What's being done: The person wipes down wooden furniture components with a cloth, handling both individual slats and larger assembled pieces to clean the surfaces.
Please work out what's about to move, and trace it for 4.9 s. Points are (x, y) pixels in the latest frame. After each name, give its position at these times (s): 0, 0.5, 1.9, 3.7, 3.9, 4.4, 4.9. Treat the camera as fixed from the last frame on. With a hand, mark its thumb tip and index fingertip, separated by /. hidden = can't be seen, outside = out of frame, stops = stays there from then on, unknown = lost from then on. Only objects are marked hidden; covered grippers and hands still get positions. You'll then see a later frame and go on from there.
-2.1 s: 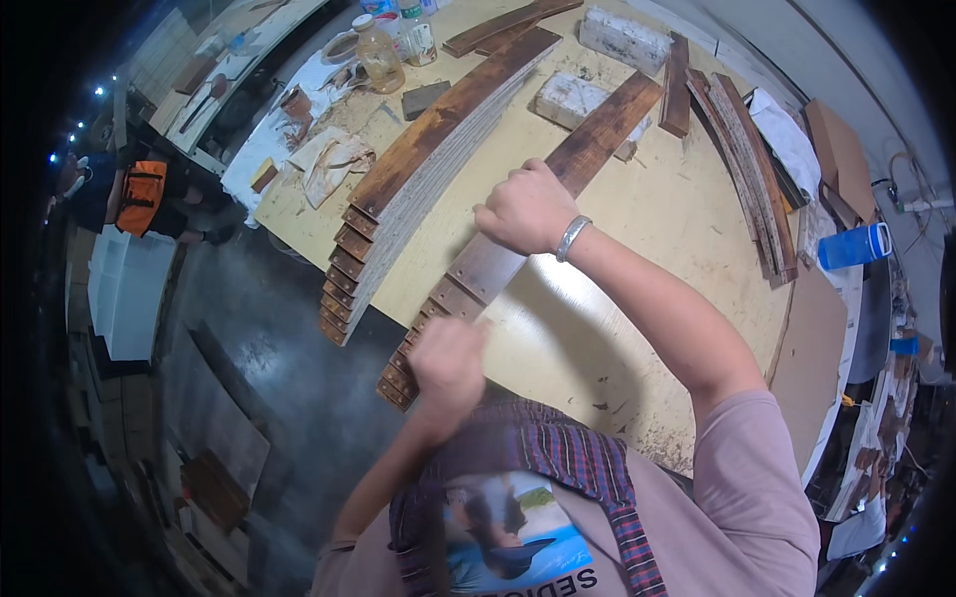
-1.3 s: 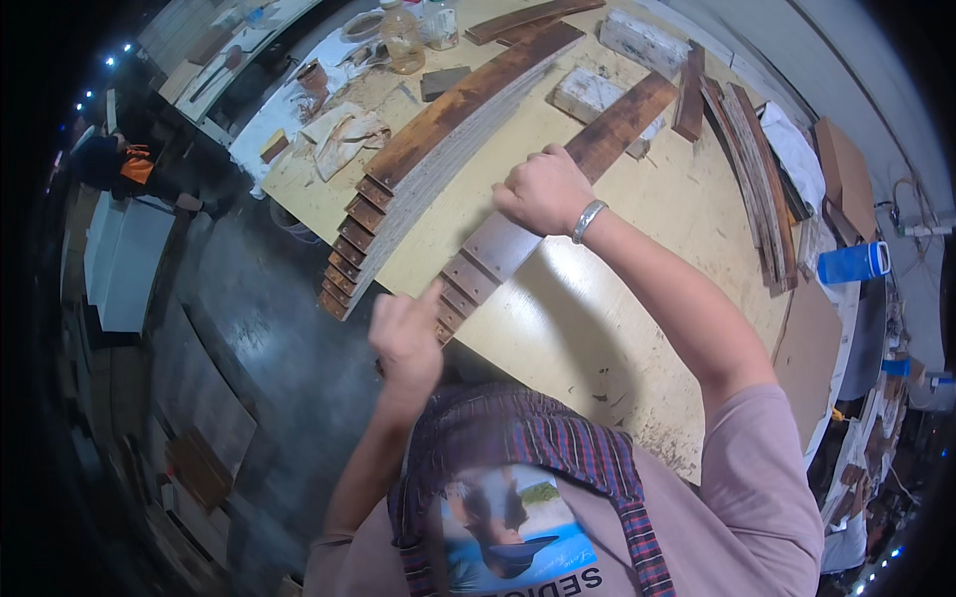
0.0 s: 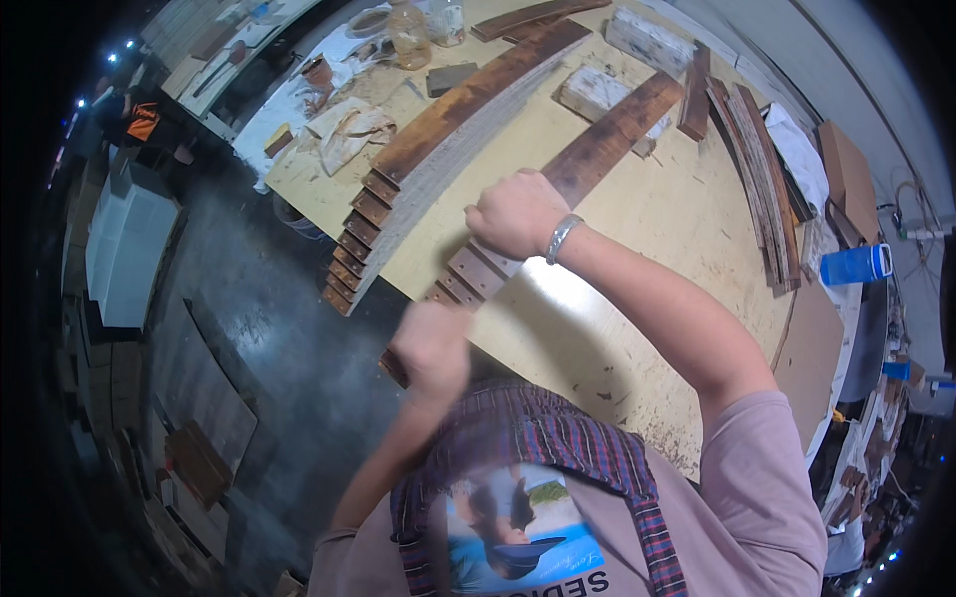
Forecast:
left hand: (463, 314)/(462, 316) (451, 321)/(449, 325) (416, 316)/(412, 316) (435, 366)/(438, 365) (389, 340)/(391, 328) (415, 357)/(416, 350) (403, 362)/(404, 356)
right hand: (476, 209)/(505, 223) (478, 209)/(504, 222) (476, 207)/(504, 218) (481, 203)/(508, 213) (481, 203)/(508, 215) (454, 222)/(497, 233) (468, 222)/(505, 231)

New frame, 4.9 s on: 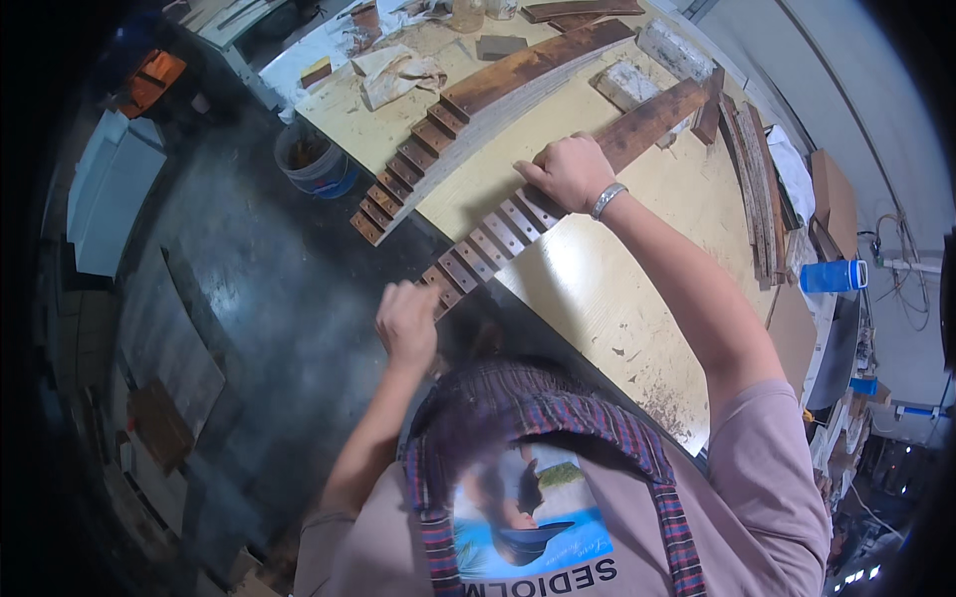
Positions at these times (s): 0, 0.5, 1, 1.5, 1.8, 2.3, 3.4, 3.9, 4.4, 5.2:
thin metal scraper blade: hidden hidden (432, 318) (403, 301) (405, 306) (433, 348) hidden hidden hidden hidden
left hand: (431, 298)/(433, 291) (419, 287)/(421, 279) (429, 325)/(429, 317) (403, 305)/(402, 298) (403, 317)/(403, 307) (432, 353)/(434, 345) (428, 121)/(434, 111) (435, 160)/(435, 148) (421, 148)/(424, 137) (405, 176)/(407, 164)
right hand: (520, 166)/(547, 182) (525, 164)/(551, 181) (524, 165)/(548, 180) (528, 164)/(550, 178) (528, 161)/(551, 175) (524, 165)/(556, 182) (469, 75)/(491, 85) (469, 74)/(489, 84) (469, 73)/(489, 82) (468, 71)/(494, 89)

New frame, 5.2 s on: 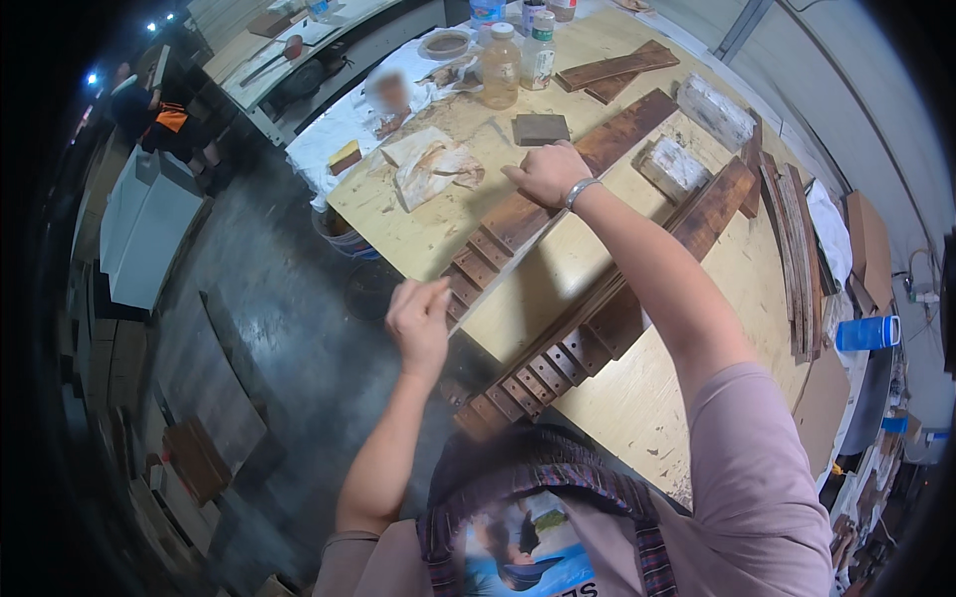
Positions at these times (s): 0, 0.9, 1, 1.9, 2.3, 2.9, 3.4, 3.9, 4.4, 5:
left hand: (447, 301)/(448, 290) (445, 296)/(443, 290) (446, 301)/(446, 293) (429, 314)/(429, 305) (441, 323)/(440, 316) (439, 318)/(437, 315) (443, 340)/(442, 333) (429, 337)/(428, 329) (420, 345)/(419, 336) (422, 363)/(422, 355)
right hand: (504, 174)/(532, 189) (488, 198)/(521, 211) (486, 197)/(519, 210) (490, 198)/(523, 207) (491, 197)/(522, 208) (504, 184)/(540, 190) (494, 192)/(529, 202) (493, 196)/(523, 210) stops

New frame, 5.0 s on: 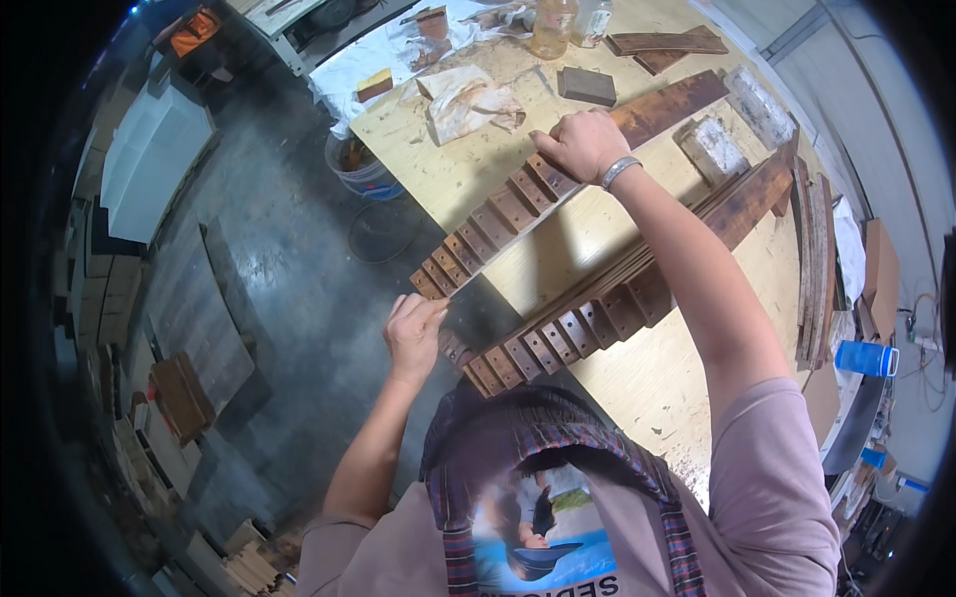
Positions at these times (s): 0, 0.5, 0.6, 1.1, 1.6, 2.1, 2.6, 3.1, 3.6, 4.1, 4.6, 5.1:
thin metal scraper blade: (442, 304) (418, 272) (418, 273) (414, 279) (410, 284) (410, 288) (403, 292) (416, 293) (431, 308) (414, 279) (442, 305) (411, 300)
left hand: (435, 305)/(436, 296) (420, 286)/(421, 277) (431, 300)/(434, 291) (409, 312)/(409, 301) (418, 299)/(416, 291) (425, 288)/(419, 291) (405, 291)/(405, 292) (415, 296)/(412, 292) (427, 306)/(423, 302) (419, 288)/(416, 286) (438, 302)/(434, 301) (426, 295)/(422, 296)

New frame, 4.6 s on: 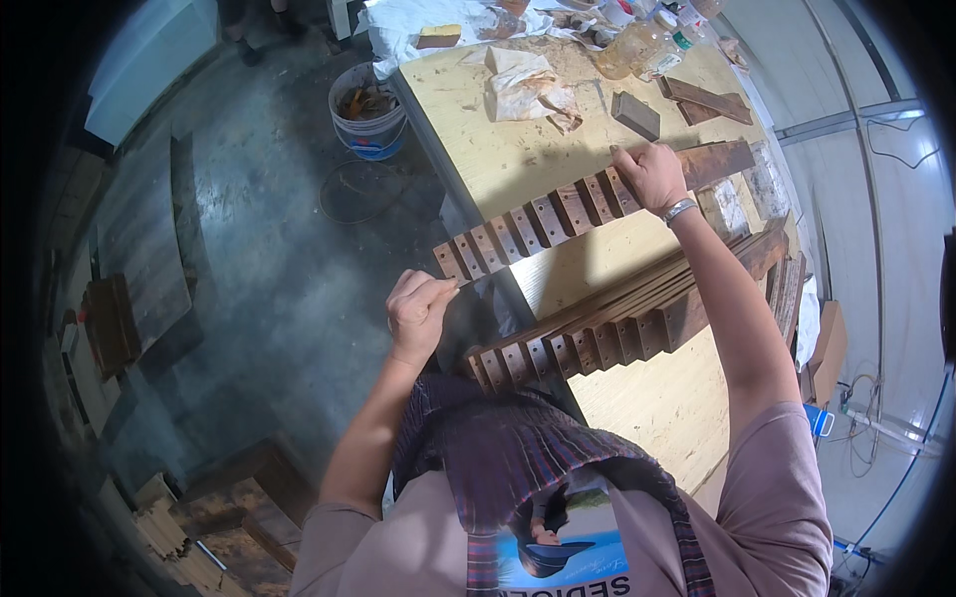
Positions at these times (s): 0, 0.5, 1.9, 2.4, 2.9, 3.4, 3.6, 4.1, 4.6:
thin metal scraper blade: (453, 285) (416, 272) (447, 289) (433, 273) (428, 272) (426, 253) (417, 249) (467, 98) (473, 97)
left hand: (449, 281)/(445, 279) (434, 270)/(429, 270) (438, 286)/(431, 287) (431, 275)/(425, 282) (447, 267)/(435, 278) (427, 246)/(422, 248) (415, 242)/(411, 257) (462, 95)/(446, 95) (435, 48)/(427, 37)
right hand: (612, 150)/(623, 168) (610, 148)/(620, 166) (606, 148)/(619, 171) (603, 147)/(616, 170) (602, 146)/(616, 171) (601, 145)/(615, 170) (601, 146)/(614, 172) (601, 154)/(618, 183) (606, 168)/(620, 190)

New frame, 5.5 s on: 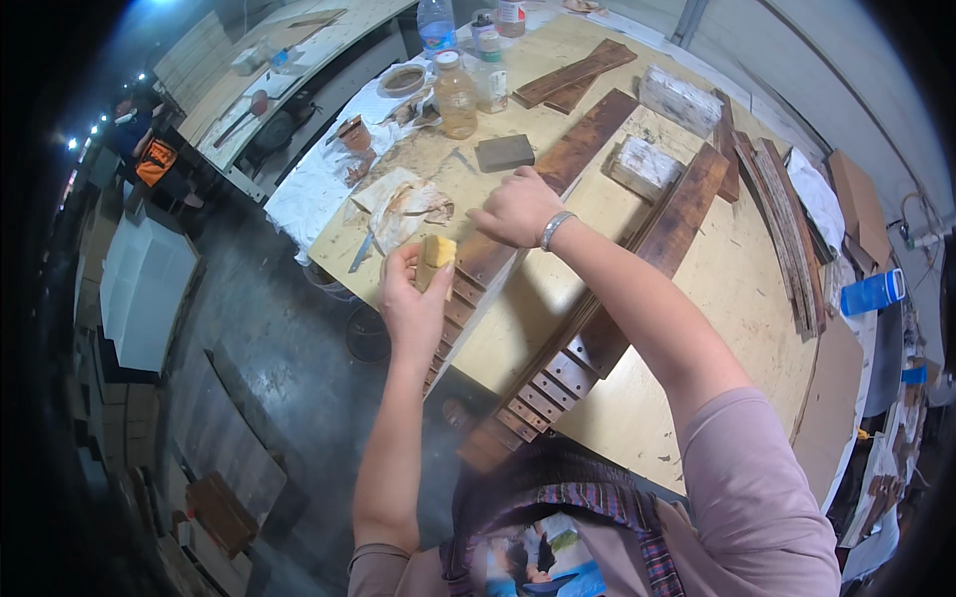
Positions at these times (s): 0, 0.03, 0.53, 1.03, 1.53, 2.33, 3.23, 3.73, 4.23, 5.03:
yellow and brown sponge: (436, 261) (442, 264) (481, 326) (477, 302) (416, 278) (410, 306) (451, 367) (388, 362) (403, 372) (442, 386)
left hand: (449, 275)/(425, 260) (456, 278)/(431, 264) (479, 328)/(464, 295) (434, 297)/(456, 270) (403, 292)/(422, 270) (398, 316)/(417, 294) (447, 371)/(433, 346) (398, 382)/(381, 347) (394, 382)/(381, 356) (437, 388)/(429, 361)

